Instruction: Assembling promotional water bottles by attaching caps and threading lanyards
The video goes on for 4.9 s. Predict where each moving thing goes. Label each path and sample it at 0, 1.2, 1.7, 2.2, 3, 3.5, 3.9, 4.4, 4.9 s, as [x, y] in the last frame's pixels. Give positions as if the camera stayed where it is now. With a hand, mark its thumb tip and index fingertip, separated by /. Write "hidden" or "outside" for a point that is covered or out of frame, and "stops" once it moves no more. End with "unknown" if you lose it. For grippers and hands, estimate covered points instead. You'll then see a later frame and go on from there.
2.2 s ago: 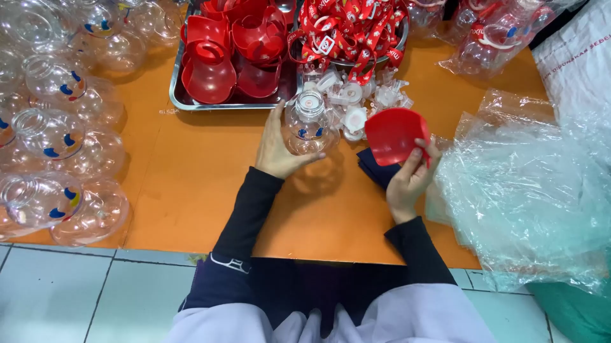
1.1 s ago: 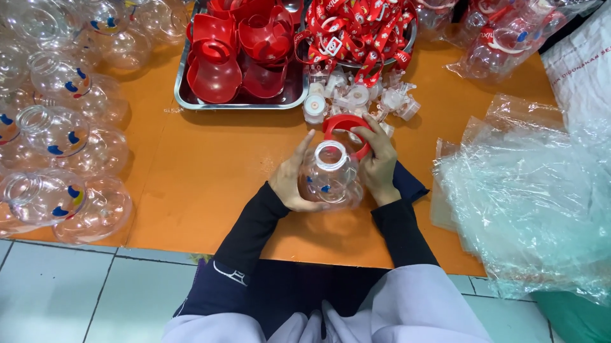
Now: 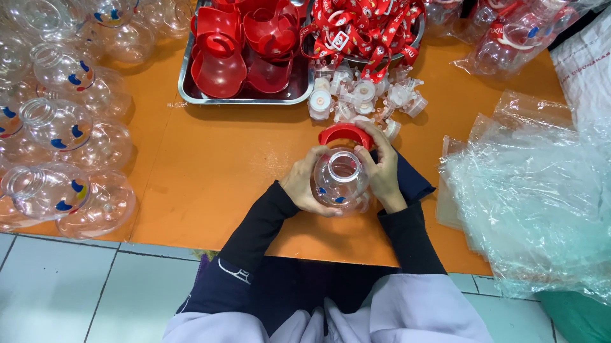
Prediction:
clear plastic bottle with cartoon face: [340, 180] [343, 177] [343, 176] [345, 175] [341, 161] [344, 162] [342, 167] [346, 181] [348, 181]
red plastic bottle cape: [345, 137] [342, 140] [342, 140] [345, 142] [338, 156] [342, 157] [341, 161] [344, 171] [349, 167]
left hand: [343, 214]/[334, 150] [349, 214]/[340, 142] [348, 210]/[337, 150] [350, 206]/[336, 156] [346, 194]/[310, 132] [355, 194]/[329, 129] [355, 198]/[337, 138] [351, 216]/[337, 147] [359, 216]/[340, 148]
right hand: [356, 146]/[355, 124] [353, 148]/[354, 121] [356, 153]/[354, 123] [357, 157]/[350, 130] [363, 157]/[354, 135] [366, 158]/[356, 134] [369, 155]/[362, 128] [366, 146]/[350, 162] [368, 147]/[349, 143]

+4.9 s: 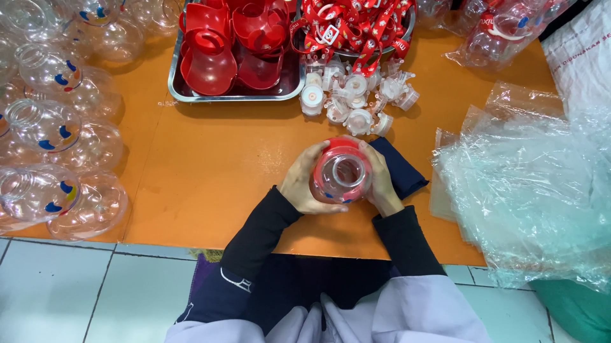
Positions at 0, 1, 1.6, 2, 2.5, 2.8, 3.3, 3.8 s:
clear plastic bottle with cartoon face: [341, 174] [332, 157] [334, 154] [334, 152] [333, 151] stops
red plastic bottle cape: [341, 160] [329, 155] [332, 154] [332, 152] [330, 151] stops
white crown bottle cap: hidden hidden hidden hidden hidden hidden [394, 108] [348, 119]
left hand: [352, 209]/[331, 141] [338, 188]/[309, 133] [341, 190]/[313, 136] [338, 188]/[314, 134] [336, 183]/[311, 133] [336, 184]/[311, 134] [335, 183]/[306, 124] [341, 185]/[309, 127]
right hand: [360, 139]/[341, 137] [366, 149]/[348, 136] [357, 151]/[347, 130] [361, 157]/[355, 132] [379, 144]/[383, 124] [357, 140]/[357, 108] [387, 125]/[402, 98] [346, 137]/[356, 96]

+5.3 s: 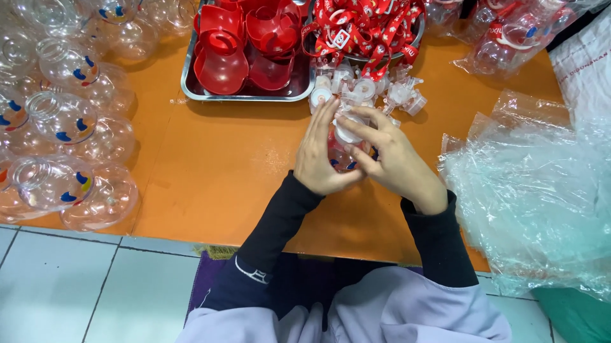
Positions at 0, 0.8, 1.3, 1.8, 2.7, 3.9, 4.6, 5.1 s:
left hand: [370, 166]/[340, 103] [369, 155]/[353, 117] [366, 155]/[344, 120] [360, 155]/[342, 117] [363, 155]/[340, 116] [364, 158]/[345, 117] [364, 156]/[344, 118] [364, 153]/[345, 119]
right hand: [349, 148]/[335, 116] [355, 147]/[332, 119] [345, 148]/[333, 122] [332, 145]/[364, 120] [349, 146]/[356, 96] [342, 146]/[363, 101] [339, 142]/[357, 126] [339, 141]/[348, 120]

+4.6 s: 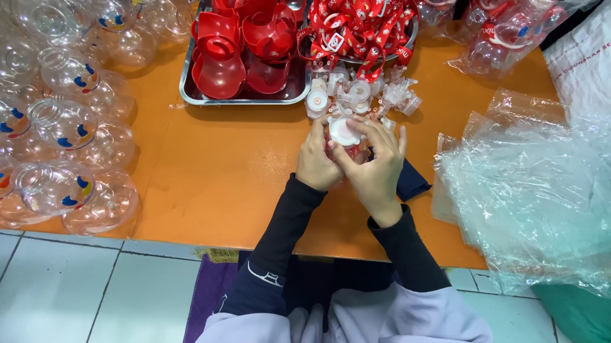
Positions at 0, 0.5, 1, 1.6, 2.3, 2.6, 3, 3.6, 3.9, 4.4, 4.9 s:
left hand: [356, 156]/[335, 120] [356, 153]/[337, 120] [365, 157]/[336, 127] [336, 176]/[323, 127] [334, 196]/[319, 130] [334, 192]/[309, 141] [334, 191]/[310, 143] [334, 193]/[311, 137] [334, 191]/[312, 134] [308, 159]/[301, 125] [322, 90]/[315, 76]
right hand: [331, 143]/[348, 127] [330, 142]/[338, 121] [346, 168]/[366, 120] [332, 176]/[367, 129] [329, 187]/[357, 134] [330, 188]/[358, 139] [330, 187]/[357, 142] [350, 183]/[370, 130] [380, 75]/[378, 69] [375, 74]/[373, 63] [386, 71]/[377, 55]

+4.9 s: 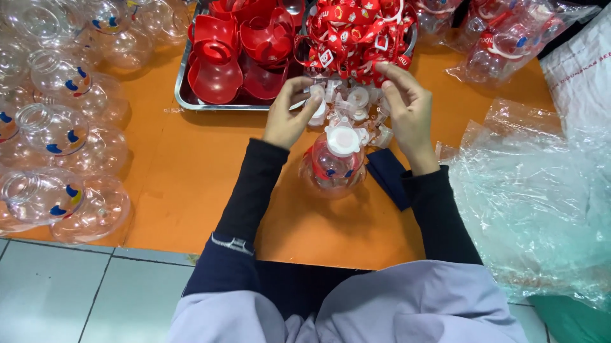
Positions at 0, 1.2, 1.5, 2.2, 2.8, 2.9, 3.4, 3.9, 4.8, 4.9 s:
clear plastic bottle with cartoon face: [335, 166] [335, 166] [335, 166] [335, 166] [335, 166] [335, 166] [336, 163] [328, 160] [295, 134] [295, 134]
red plastic bottle cape: [331, 163] [331, 163] [331, 163] [331, 163] [331, 163] [331, 163] [332, 162] [325, 158] [294, 133] [294, 133]
white crown bottle cap: [343, 141] [343, 141] [343, 141] [343, 141] [343, 141] [343, 141] [341, 143] [335, 137] [294, 107] [294, 107]
red lanyard with white ring: hidden [384, 18] [384, 18] [387, 11] [393, 56] [390, 71] [428, 150] [389, 178] [368, 184] [369, 183]
left hand: [319, 99]/[313, 84] [353, 75]/[344, 55] [348, 56]/[340, 38] [354, 78]/[353, 52] [367, 65]/[374, 44] [346, 60]/[364, 58] [343, 188]/[327, 119] [336, 197]/[309, 142] [365, 222]/[344, 168] [355, 211]/[354, 165]
right hand: [385, 82]/[376, 66] [391, 53]/[391, 46] [393, 41]/[394, 27] outside [438, 27]/[416, 28] [443, 52]/[422, 59] [489, 158]/[467, 163] [440, 171]/[426, 185] [405, 185]/[397, 193] [403, 187]/[395, 186]

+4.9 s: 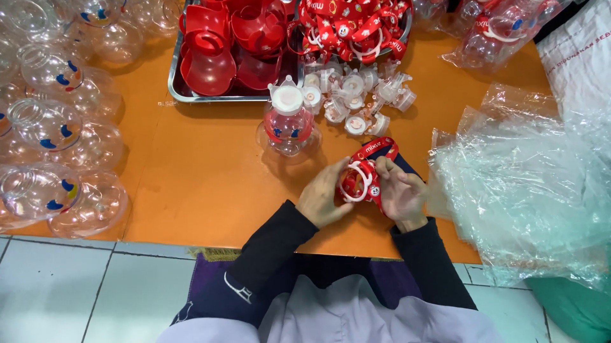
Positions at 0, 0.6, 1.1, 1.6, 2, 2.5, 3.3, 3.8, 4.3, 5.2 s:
red lanyard with white ring: [366, 174] [358, 178] [358, 181] [359, 176] [345, 173] [332, 187] [324, 180] [310, 190] [329, 186] [342, 175]
left hand: [353, 203]/[350, 156] [329, 179]/[328, 157] [321, 183]/[330, 162] [294, 167]/[300, 157] [261, 160]/[261, 152] [252, 163]/[251, 149] [249, 165]/[223, 154] [241, 166]/[215, 156] [251, 169]/[226, 153] [251, 164]/[251, 156]
right hand: [400, 177]/[393, 177] [341, 203]/[351, 172] [364, 181]/[357, 190] [441, 163]/[430, 175] [452, 164]/[443, 172] [412, 172]/[398, 173] [424, 163]/[414, 176] [379, 189]/[367, 193] [413, 170]/[415, 185] [440, 162]/[439, 168]

